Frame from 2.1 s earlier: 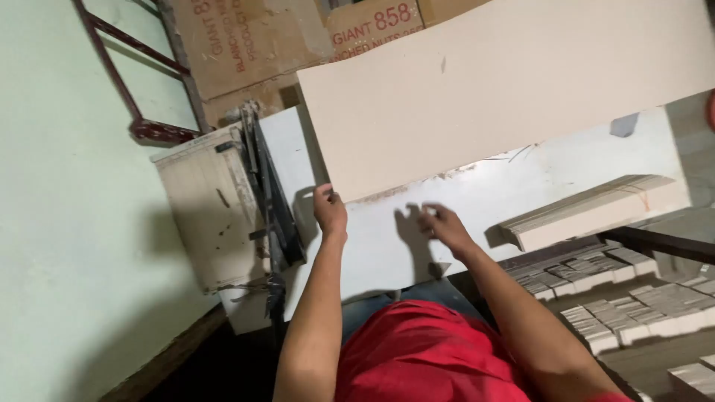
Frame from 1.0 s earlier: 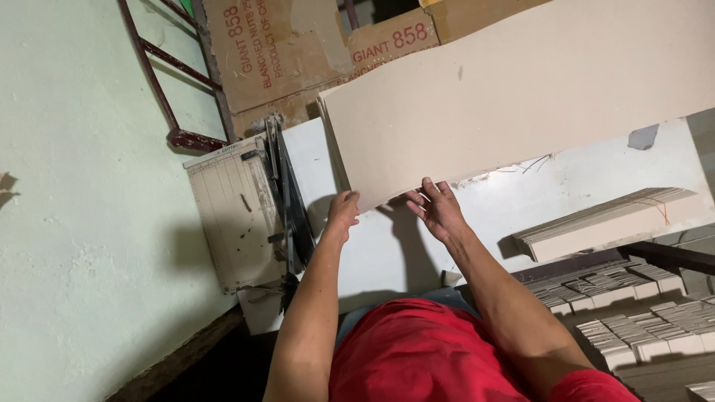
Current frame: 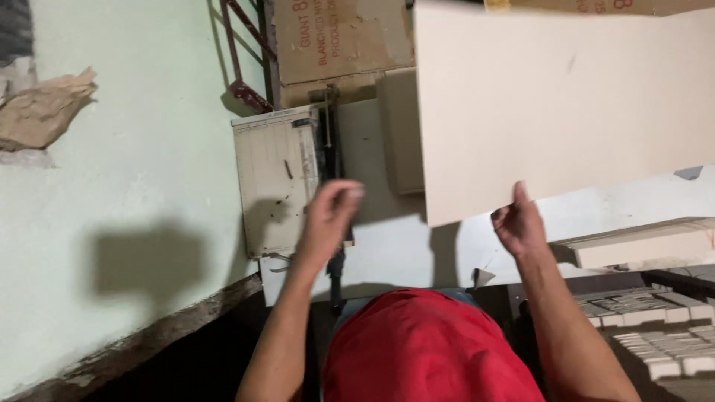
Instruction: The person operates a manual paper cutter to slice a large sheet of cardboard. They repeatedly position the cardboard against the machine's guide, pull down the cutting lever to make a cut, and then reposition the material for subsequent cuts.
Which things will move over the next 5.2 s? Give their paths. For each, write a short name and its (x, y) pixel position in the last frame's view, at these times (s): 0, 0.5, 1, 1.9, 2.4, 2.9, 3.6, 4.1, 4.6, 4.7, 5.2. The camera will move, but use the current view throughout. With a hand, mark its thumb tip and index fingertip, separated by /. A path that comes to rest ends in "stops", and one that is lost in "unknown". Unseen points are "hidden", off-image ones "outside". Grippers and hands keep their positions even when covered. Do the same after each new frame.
large beige cardboard sheet: (575, 103) (499, 171) (477, 153) (463, 143) (463, 143) (475, 149) (457, 142) stops
paper cutter blade lever with black handle: (333, 179) (333, 179) (333, 179) (352, 198) (347, 199) (347, 199) (347, 199) (354, 195) (343, 194) stops
narrow cardboard strip: hidden hidden hidden (341, 162) (347, 169) (298, 179) (259, 157) stops
left hand: (358, 195)/(362, 188) (282, 258)/(285, 256) (331, 212)/(325, 186) (344, 213)/(337, 173) (341, 195)/(342, 194) (331, 240)/(330, 247) (343, 210)/(336, 167) (342, 208)/(337, 165) (352, 202)/(348, 189) (349, 213)/(348, 210) (336, 187)/(330, 193)
right hand: (519, 182)/(512, 199) (438, 227)/(439, 239) (412, 217)/(410, 230) (354, 274)/(364, 241) (389, 225)/(397, 226) (433, 223)/(433, 226) (393, 209)/(392, 226) (352, 275)/(362, 242) (361, 201)/(361, 209) (368, 186)/(365, 190) (354, 160)/(355, 164)

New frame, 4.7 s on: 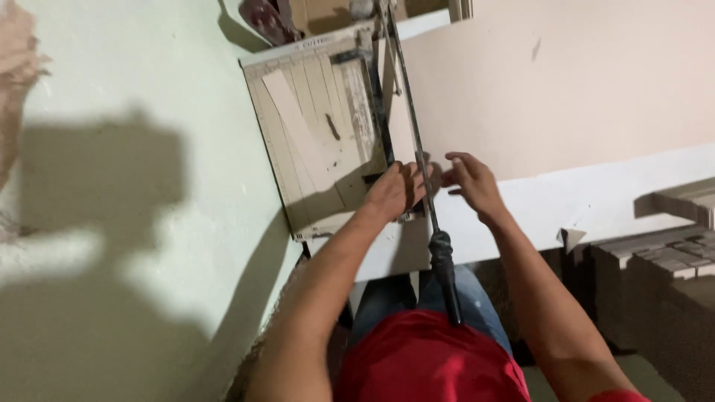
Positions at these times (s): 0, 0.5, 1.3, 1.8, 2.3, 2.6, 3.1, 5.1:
large beige cardboard sheet: (570, 84) (570, 84) (576, 89) (579, 104) (588, 108) stops
narrow cardboard strip: (400, 121) (393, 118) (310, 141) (311, 136) (311, 136) (311, 136) (311, 136) hidden
left hand: (417, 191)/(414, 187) (404, 161)/(396, 170) (340, 219)/(344, 220) (364, 187)/(356, 154) (399, 183)/(392, 126) (399, 185)/(393, 128) (412, 185)/(410, 172) (389, 201)/(387, 203)
right hand: (454, 160)/(442, 162) (430, 123)/(420, 125) (505, 172)/(508, 181) (485, 190)/(483, 199) (462, 207)/(461, 213) (418, 269)/(432, 226) (452, 246)/(458, 220) (503, 186)/(515, 191)

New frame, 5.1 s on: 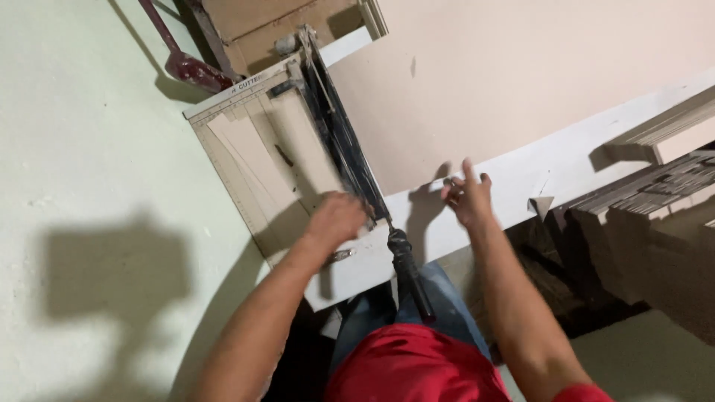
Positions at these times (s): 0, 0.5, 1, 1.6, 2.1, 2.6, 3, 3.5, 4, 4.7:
narrow cardboard strip: (307, 145) (258, 149) hidden hidden hidden hidden hidden hidden hidden hidden
narrow cardboard strip: hidden hidden hidden (342, 134) (258, 147) (259, 150) (259, 150) hidden hidden hidden
narrow cardboard strip: hidden hidden hidden hidden hidden hidden (341, 124) (341, 124) (261, 146) (262, 144)
left hand: (354, 206)/(353, 208) (358, 191)/(340, 151) (366, 198)/(342, 145) (372, 192)/(370, 177) (320, 203)/(316, 189) (362, 195)/(338, 148) (364, 196)/(341, 147) (367, 192)/(358, 156) (315, 217)/(316, 214) (366, 194)/(339, 143)
right hand: (458, 166)/(474, 169) (442, 172)/(443, 177) (380, 265)/(401, 213) (403, 243)/(412, 216) (457, 172)/(460, 178) (413, 193)/(415, 195) (400, 253)/(401, 217) (396, 264)/(409, 214) (472, 164)/(474, 174) (422, 198)/(421, 203)

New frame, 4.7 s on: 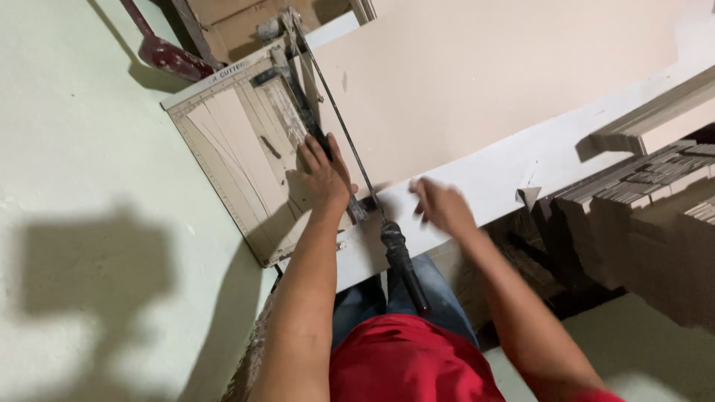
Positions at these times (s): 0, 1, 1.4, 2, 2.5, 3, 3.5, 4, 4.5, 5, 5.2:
large beige cardboard sheet: (497, 76) (497, 76) (497, 76) (493, 82) (486, 85) (486, 85) (486, 85) (495, 92) (479, 82) stops
paper cutter blade lever with black handle: (363, 170) (365, 164) (361, 173) (361, 173) (361, 173) (359, 162) (362, 170) (362, 170) (362, 170) (358, 154) (359, 156)
narrow cardboard strip: hidden (331, 115) (316, 125) (233, 173) (230, 156) (230, 156) (230, 156) hidden hidden hidden hidden
narrow cardboard strip: hidden hidden hidden hidden hidden (326, 118) (333, 128) (241, 144) stops
left hand: (357, 189)/(329, 137) (357, 188)/(336, 140) (347, 199)/(346, 205) (305, 229)/(309, 232) (358, 181)/(332, 131) (353, 184)/(328, 132) (366, 186)/(358, 184) (286, 214)/(292, 210) (354, 183)/(327, 132) stops
right hand: (414, 193)/(413, 198) (389, 256)/(398, 210) (441, 172)/(456, 173) (429, 171)/(427, 179) (422, 170)/(418, 182) (385, 249)/(391, 212) (401, 206)/(400, 199) (457, 166)/(460, 170) (423, 167)/(424, 176) (389, 244)/(392, 210) (386, 255)/(394, 213)

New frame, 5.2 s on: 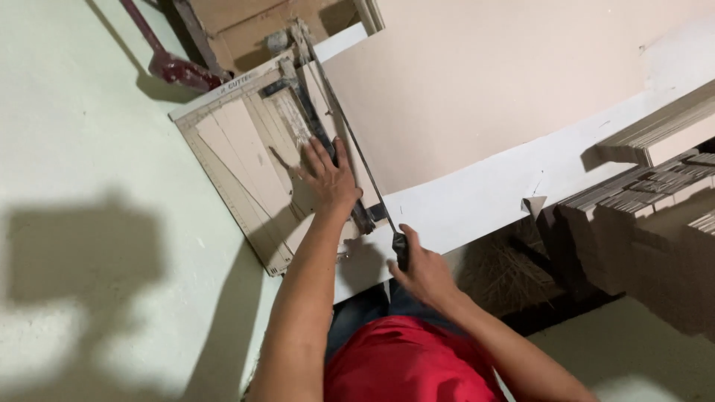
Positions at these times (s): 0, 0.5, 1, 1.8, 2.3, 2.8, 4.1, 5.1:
large beige cardboard sheet: (492, 95) (492, 95) (492, 95) (476, 116) (480, 112) (480, 112) (494, 126) (463, 114)
paper cutter blade lever with black handle: (368, 170) (370, 182) (370, 182) (370, 182) (369, 178) (368, 182) stops
narrow cardboard strip: (334, 125) (314, 159) (254, 153) (256, 154) (256, 154) (256, 154) hidden hidden
narrow cardboard strip: hidden hidden hidden hidden hidden (340, 136) (253, 152) (255, 154)
left hand: (361, 193)/(337, 143) (360, 232)/(360, 230) (299, 224)/(295, 213) (365, 199)/(338, 157) (362, 199)/(336, 151) (361, 199)/(342, 153) (309, 209)/(305, 194) (362, 195)/(337, 147)
right hand: (395, 268)/(402, 225) (380, 204)/(376, 183) (418, 191)/(415, 187) (436, 182)/(434, 183) (388, 276)/(399, 230) (388, 289)/(405, 233) (461, 193)/(461, 187) (424, 191)/(424, 195)

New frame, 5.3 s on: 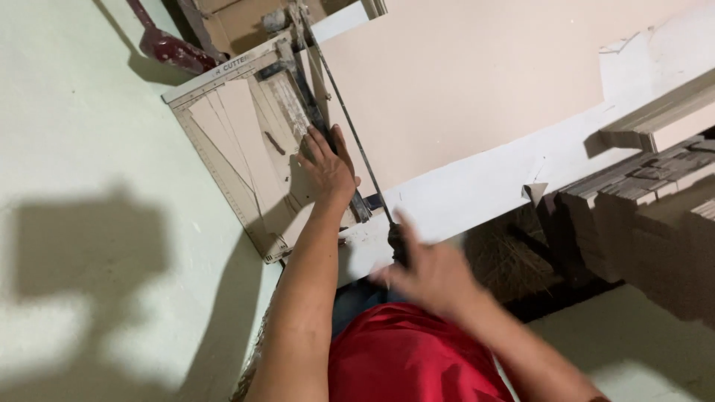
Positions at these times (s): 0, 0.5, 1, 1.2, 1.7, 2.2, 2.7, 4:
large beige cardboard sheet: (460, 89) (460, 89) (472, 95) (454, 103) (459, 87) stops
paper cutter blade lever with black handle: (366, 165) (369, 170) (369, 170) (369, 170) (369, 170) (360, 152) (366, 168) (366, 160)
narrow cardboard strip: hidden (339, 119) (248, 135) (246, 133) (246, 133) (246, 133) hidden hidden
narrow cardboard strip: hidden hidden hidden hidden hidden (328, 107) (335, 126) (243, 136)
left hand: (357, 180)/(333, 129) (359, 178)/(350, 145) (297, 202)/(302, 198) (327, 186)/(323, 159) (357, 184)/(331, 138) (359, 183)/(335, 132) (361, 189)/(365, 178) (359, 186)/(334, 136)
right hand: (389, 242)/(400, 208) (392, 263)/(407, 211) (463, 158)/(466, 167) (438, 170)/(440, 179) (394, 233)/(403, 202) (398, 240)/(396, 208) (430, 198)/(418, 190) (389, 246)/(397, 208)

